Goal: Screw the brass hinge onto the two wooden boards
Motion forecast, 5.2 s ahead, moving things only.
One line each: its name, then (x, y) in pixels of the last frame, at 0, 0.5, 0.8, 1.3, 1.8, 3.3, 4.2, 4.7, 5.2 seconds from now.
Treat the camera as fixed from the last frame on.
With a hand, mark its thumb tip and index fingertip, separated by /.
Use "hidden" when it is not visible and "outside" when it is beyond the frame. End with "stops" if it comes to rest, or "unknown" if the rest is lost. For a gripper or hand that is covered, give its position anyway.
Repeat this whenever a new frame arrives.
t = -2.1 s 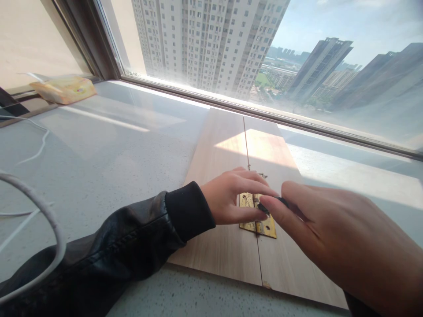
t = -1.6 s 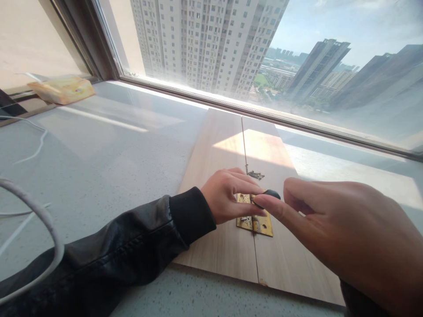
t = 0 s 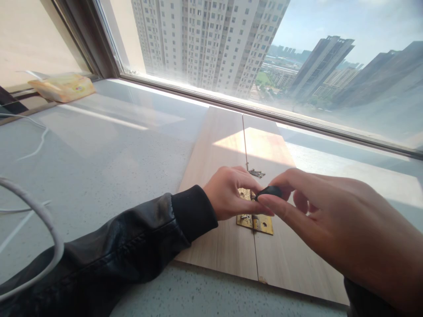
black-handled screwdriver: (266, 193) (267, 196) (267, 197) (267, 199) (268, 199) (267, 194) (225, 165) stops
left hand: (276, 213)/(270, 204) (278, 215)/(272, 207) (280, 218)/(269, 202) (278, 217)/(269, 200) (280, 218)/(278, 208) (279, 215)/(279, 200) (241, 156)/(221, 168) (241, 157)/(223, 168) (241, 162)/(225, 169)
right hand: (265, 198)/(292, 211) (267, 201)/(291, 217) (267, 197)/(288, 212) (265, 201)/(265, 206) (274, 197)/(276, 204) (281, 198)/(261, 189) (253, 201)/(267, 224) (255, 206)/(262, 216) (254, 202)/(266, 219)

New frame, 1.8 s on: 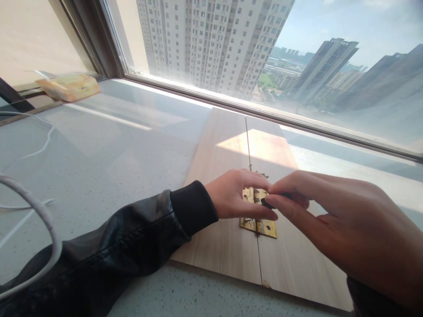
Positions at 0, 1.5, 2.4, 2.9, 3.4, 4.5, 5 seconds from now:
black-handled screwdriver: (270, 201) (270, 195) (227, 165) (227, 165) (229, 167) stops
small metal screw: hidden hidden hidden (254, 213) hidden hidden (268, 166)
left hand: (283, 220)/(280, 209) (281, 217)/(281, 202) (244, 157)/(223, 168) (243, 158)/(225, 168) (243, 162)/(226, 169) stops
right hand: (276, 199)/(278, 205) (284, 200)/(263, 190) (254, 203)/(269, 226) (257, 207)/(264, 217) (255, 204)/(268, 221) (262, 213)/(268, 222) (275, 168)/(274, 168)

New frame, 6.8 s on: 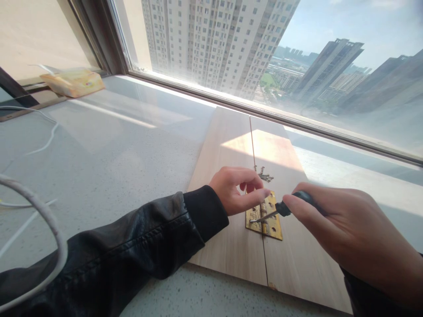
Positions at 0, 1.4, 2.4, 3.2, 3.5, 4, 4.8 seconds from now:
black-handled screwdriver: (286, 208) hidden hidden (283, 215) (285, 220) (280, 214) (286, 217)
left hand: (270, 193)/(260, 197) (260, 184)/(253, 191) stops

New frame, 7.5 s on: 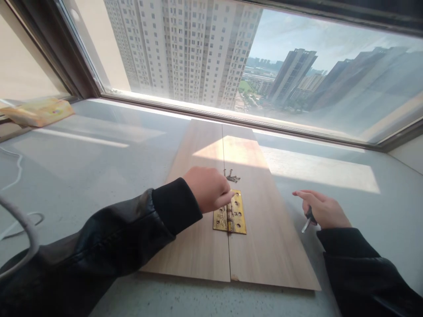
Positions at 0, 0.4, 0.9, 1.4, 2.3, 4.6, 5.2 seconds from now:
black-handled screwdriver: (309, 217) (295, 222) (253, 183) (252, 186) (98, 146) stops
left hand: (232, 191)/(211, 198) (223, 165)/(207, 170) (182, 179)/(174, 188) (171, 193)/(169, 198) (176, 255)/(177, 213) (223, 304)/(199, 304) (215, 233)/(187, 237)
right hand: (298, 191)/(292, 198) (282, 195)/(283, 203) (245, 173)/(248, 173) (249, 187)/(238, 181) (278, 198)/(279, 187) (248, 216)/(260, 240) (275, 204)/(273, 199)

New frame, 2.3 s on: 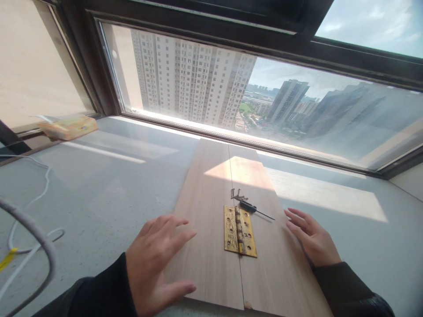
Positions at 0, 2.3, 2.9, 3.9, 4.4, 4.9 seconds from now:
left hand: (195, 276)/(195, 232) outside (231, 255)/(205, 258) (186, 204)/(183, 200) (187, 199)/(183, 195) (191, 211)/(185, 207)
right hand: (287, 222)/(287, 211) (262, 239)/(274, 266) (285, 228)/(282, 222) (290, 222)/(286, 214) (281, 218)/(280, 212) (280, 215)/(280, 211)

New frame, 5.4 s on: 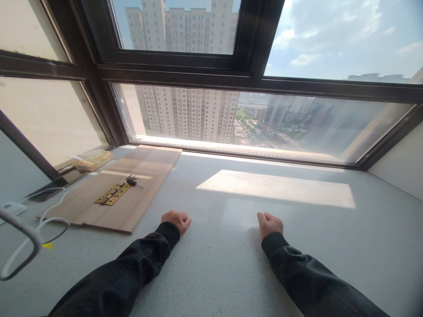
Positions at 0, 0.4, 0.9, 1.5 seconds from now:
left hand: (187, 220)/(184, 215) (186, 218)/(182, 227) stops

